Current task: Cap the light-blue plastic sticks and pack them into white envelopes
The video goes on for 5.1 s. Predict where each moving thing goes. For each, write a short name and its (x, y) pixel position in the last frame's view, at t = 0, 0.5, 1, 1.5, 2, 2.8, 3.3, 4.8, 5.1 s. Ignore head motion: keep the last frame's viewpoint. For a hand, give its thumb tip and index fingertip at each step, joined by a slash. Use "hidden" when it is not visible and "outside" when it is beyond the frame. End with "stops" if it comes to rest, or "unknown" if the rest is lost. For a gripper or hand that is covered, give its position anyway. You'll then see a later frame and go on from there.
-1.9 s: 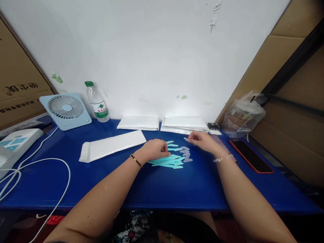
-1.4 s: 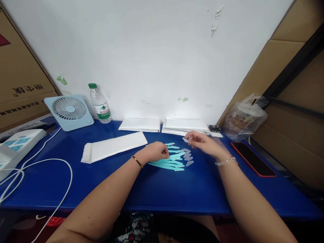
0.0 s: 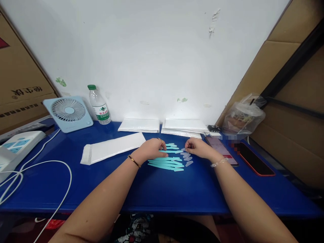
small translucent cap: hidden hidden hidden hidden (189, 159) (189, 159) (189, 159) (189, 159) (185, 154)
left hand: (167, 155)/(165, 150) (166, 154)/(165, 154) (167, 150)/(165, 150) (166, 158)/(165, 159) (167, 153)/(165, 154) (166, 160)/(165, 161) (166, 152)/(164, 154) (168, 156)/(165, 153) (166, 161)/(165, 161)
right hand: (187, 150)/(187, 150) (185, 150)/(185, 150) (182, 149)/(182, 149) (187, 153)/(189, 152) (184, 156)/(186, 156) (188, 156)/(188, 155) (184, 154)/(185, 153) (186, 153)/(186, 152) (186, 156)/(189, 156)

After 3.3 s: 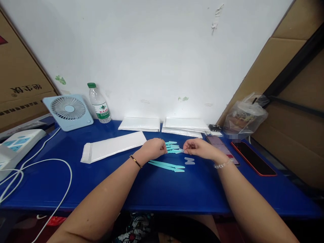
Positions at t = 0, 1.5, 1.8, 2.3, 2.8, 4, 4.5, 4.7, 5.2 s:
light-blue plastic stick: (168, 168) (168, 168) (168, 168) (168, 168) (168, 168) (171, 151) (171, 150) (172, 148) (171, 147)
small translucent cap: (190, 163) (190, 163) (190, 163) (190, 163) (190, 163) (186, 149) (184, 147) (178, 148) (180, 146)
small translucent cap: (189, 159) (189, 159) (185, 153) (184, 148) (183, 142) hidden hidden hidden hidden
left hand: (166, 151)/(164, 153) (168, 155)/(166, 152) (166, 160)/(165, 160) (165, 150)/(164, 151) (164, 145)/(164, 145) (167, 154)/(165, 153) (168, 153)/(165, 152) (169, 152)/(167, 151) (168, 150)/(165, 149)
right hand: (184, 153)/(185, 152) (186, 153)/(187, 151) (187, 156)/(189, 156) (186, 150)/(186, 150) (187, 144)/(187, 142) (189, 148)/(185, 147) (185, 145)/(183, 145) (184, 147)/(180, 145) (185, 145)/(184, 144)

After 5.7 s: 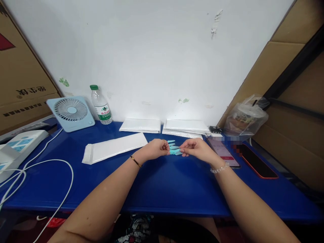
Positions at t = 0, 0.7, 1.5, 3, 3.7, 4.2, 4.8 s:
white padded envelope: (115, 148) (115, 148) (115, 148) (154, 149) (165, 151) (172, 141) (175, 138)
bunch of light-blue plastic sticks: (173, 148) (172, 154) (177, 157) (175, 167) (201, 165) (200, 89) hidden
left hand: (171, 153)/(168, 151) (166, 157)/(168, 153) (189, 173)/(184, 168) (146, 135)/(152, 138) (164, 137)/(174, 134) (151, 151)/(162, 150) (155, 152)/(166, 151)
right hand: (181, 152)/(180, 151) (176, 158)/(172, 152) (174, 163)/(170, 152) (174, 163)/(168, 159) (173, 146)/(171, 144) (178, 97)/(181, 98) (183, 88)/(175, 96)

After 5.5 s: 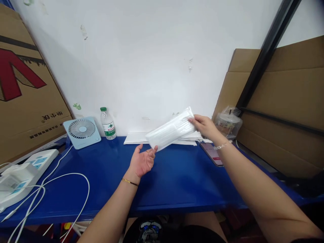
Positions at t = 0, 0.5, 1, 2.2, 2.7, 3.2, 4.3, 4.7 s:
white padded envelope: (171, 130) (180, 133) stops
white padded envelope: (138, 138) (138, 138) (138, 136) (170, 130) (156, 136) (146, 132) (135, 150) (136, 151)
bunch of light-blue plastic sticks: hidden hidden hidden hidden (185, 147) (175, 153) (180, 151) (180, 151)
left hand: (145, 145)/(155, 147) (142, 146)/(145, 147) (136, 142)/(139, 144) (169, 124)/(165, 119) (145, 130)/(143, 126) (139, 128)/(138, 119) (151, 155)/(147, 140) (165, 150)/(166, 142)
right hand: (190, 121)/(191, 127) (184, 128)/(187, 126) (156, 141)/(152, 140) (179, 142)/(175, 143) (183, 139)/(184, 146) (178, 143)/(180, 150) (186, 159)/(186, 156) (182, 156)/(183, 155)

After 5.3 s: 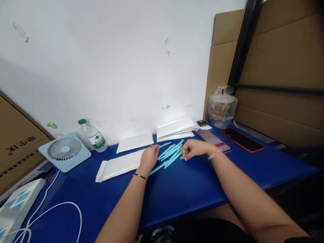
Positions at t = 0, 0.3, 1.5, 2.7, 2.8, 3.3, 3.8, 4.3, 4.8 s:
small translucent cap: (182, 158) (183, 163) (186, 171) stops
left hand: (159, 148)/(161, 148) (163, 153)/(163, 150) (163, 155)/(163, 154) (165, 155)/(166, 153) (167, 155)/(168, 154) (164, 154)/(163, 156) (168, 155)/(168, 152) (168, 159)/(167, 160) (167, 158)/(165, 157)
right hand: (185, 160)/(184, 158) (186, 165)/(183, 162) (184, 154)/(183, 152) (180, 161)/(181, 158) (178, 158)/(180, 156) (180, 150)/(182, 149) (182, 158)/(183, 156) (181, 157)/(183, 155) (184, 161)/(185, 158)

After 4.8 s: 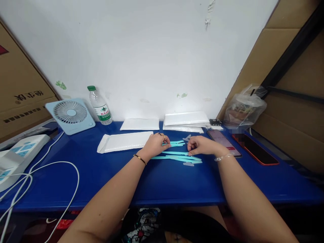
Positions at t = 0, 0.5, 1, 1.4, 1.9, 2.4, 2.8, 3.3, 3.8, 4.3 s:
light-blue plastic stick: hidden hidden (184, 160) (184, 160) (184, 160) (184, 160) (184, 160) (168, 146) (170, 153) (177, 153)
small translucent cap: (188, 164) (188, 164) (188, 164) (188, 164) (188, 164) (188, 164) (188, 164) (188, 164) (186, 163) (190, 136)
left hand: (171, 146)/(169, 145) (167, 144)/(165, 143) (175, 150)/(173, 148) (169, 144)/(168, 146) (167, 159)/(163, 158) (171, 147)/(167, 147) (178, 157)/(173, 152) (167, 146)/(163, 146) (170, 150)/(166, 145) (174, 153)/(171, 153)
right hand: (189, 154)/(190, 151) (190, 145)/(192, 145) (190, 152)/(189, 151) (190, 144)/(190, 145) (177, 154)/(177, 154) (182, 147)/(183, 148) (194, 153)/(193, 150) (193, 149)/(195, 148) (188, 166)/(190, 163) (193, 135)/(192, 133)

